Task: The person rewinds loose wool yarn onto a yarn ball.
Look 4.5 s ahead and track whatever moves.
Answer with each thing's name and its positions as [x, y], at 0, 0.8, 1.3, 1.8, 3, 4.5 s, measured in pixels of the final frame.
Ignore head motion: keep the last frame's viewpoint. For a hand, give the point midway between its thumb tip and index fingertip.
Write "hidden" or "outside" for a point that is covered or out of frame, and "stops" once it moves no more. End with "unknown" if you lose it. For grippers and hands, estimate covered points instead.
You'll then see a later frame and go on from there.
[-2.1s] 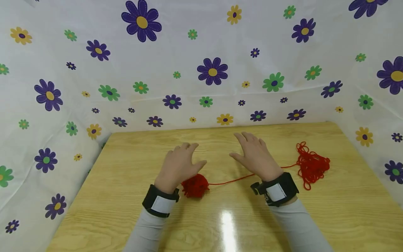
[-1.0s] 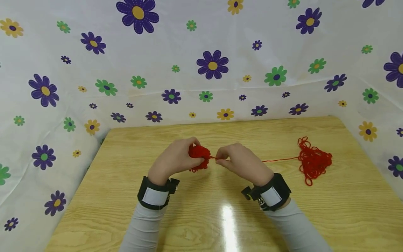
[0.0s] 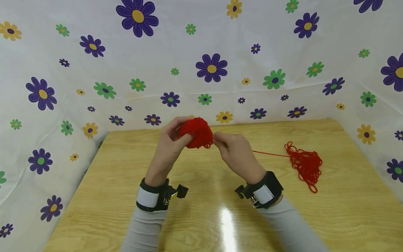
red yarn ball: [196, 133] [203, 132] [210, 147] [214, 158] [196, 133] [214, 156]
loose red yarn: [306, 165] [298, 164] stops
left hand: [188, 127] [199, 129] [207, 144] [210, 154] [185, 130] [208, 153]
right hand: [205, 141] [207, 148] [215, 140] [222, 134] [202, 142] [216, 141]

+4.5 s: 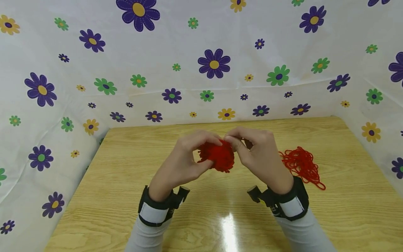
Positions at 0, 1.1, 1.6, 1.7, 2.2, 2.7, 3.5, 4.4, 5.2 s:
red yarn ball: [217, 155] [205, 134] [203, 132] [203, 133] [212, 149] [218, 162] [212, 146] [205, 136] [214, 158]
left hand: [211, 151] [193, 132] [195, 131] [197, 133] [206, 146] [210, 158] [200, 141] [195, 133] [211, 154]
right hand: [218, 139] [211, 147] [208, 152] [209, 152] [218, 142] [222, 136] [217, 140] [212, 155] [213, 154]

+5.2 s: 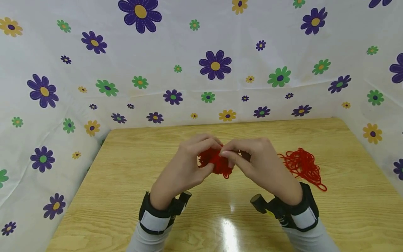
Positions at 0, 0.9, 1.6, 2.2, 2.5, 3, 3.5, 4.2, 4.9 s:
red yarn ball: [216, 160] [227, 174] [220, 150] [209, 136] [208, 135] [213, 142] [219, 159] [222, 157] [212, 138]
left hand: [212, 155] [216, 168] [203, 145] [195, 133] [199, 133] [208, 140] [215, 156] [210, 153] [199, 136]
right hand: [215, 155] [223, 149] [220, 143] [214, 155] [214, 157] [218, 153] [219, 149] [222, 139] [215, 149]

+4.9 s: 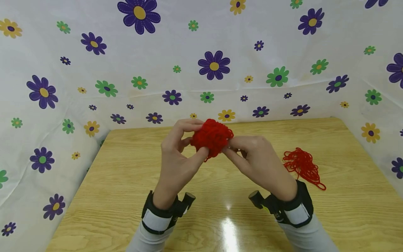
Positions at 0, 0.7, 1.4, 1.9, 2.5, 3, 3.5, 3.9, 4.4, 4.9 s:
red yarn ball: [211, 138] [212, 138] [220, 157] [223, 163] [214, 147] [210, 141] [210, 139] [212, 146] [223, 164] [225, 162]
left hand: [198, 136] [205, 138] [214, 153] [212, 158] [199, 145] [200, 137] [202, 136] [209, 144] [214, 159] [210, 158]
right hand: [215, 149] [213, 154] [220, 145] [223, 141] [218, 143] [210, 151] [210, 157] [213, 155] [220, 146] [221, 142]

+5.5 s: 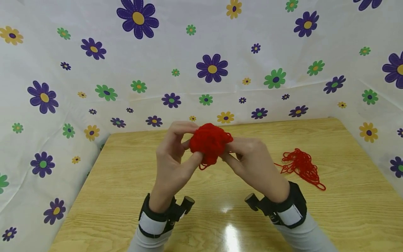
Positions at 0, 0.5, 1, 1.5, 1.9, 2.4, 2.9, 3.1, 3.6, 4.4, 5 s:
red yarn ball: [210, 143] [212, 146] [206, 143] [206, 140] [208, 142] [216, 156] [223, 165] [223, 165] [214, 149] [211, 135] [216, 144]
left hand: [194, 139] [199, 140] [196, 139] [197, 136] [203, 140] [212, 152] [214, 158] [212, 158] [199, 143] [201, 133] [208, 141]
right hand: [211, 150] [214, 153] [210, 154] [206, 158] [206, 162] [218, 148] [222, 143] [220, 144] [219, 149] [210, 161] [218, 153]

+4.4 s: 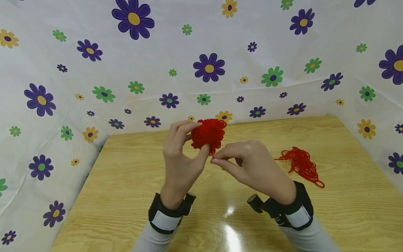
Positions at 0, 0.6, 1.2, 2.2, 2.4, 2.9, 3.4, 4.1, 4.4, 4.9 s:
red yarn ball: [208, 135] [214, 144] [220, 171] [213, 155] [209, 149] [207, 138] [211, 143] [214, 150] [212, 154] [217, 160]
left hand: [198, 133] [205, 141] [209, 161] [197, 147] [192, 143] [194, 137] [205, 141] [210, 149] [209, 152] [211, 158]
right hand: [207, 161] [215, 153] [220, 145] [213, 151] [212, 153] [207, 158] [209, 156] [213, 152] [216, 148] [220, 144]

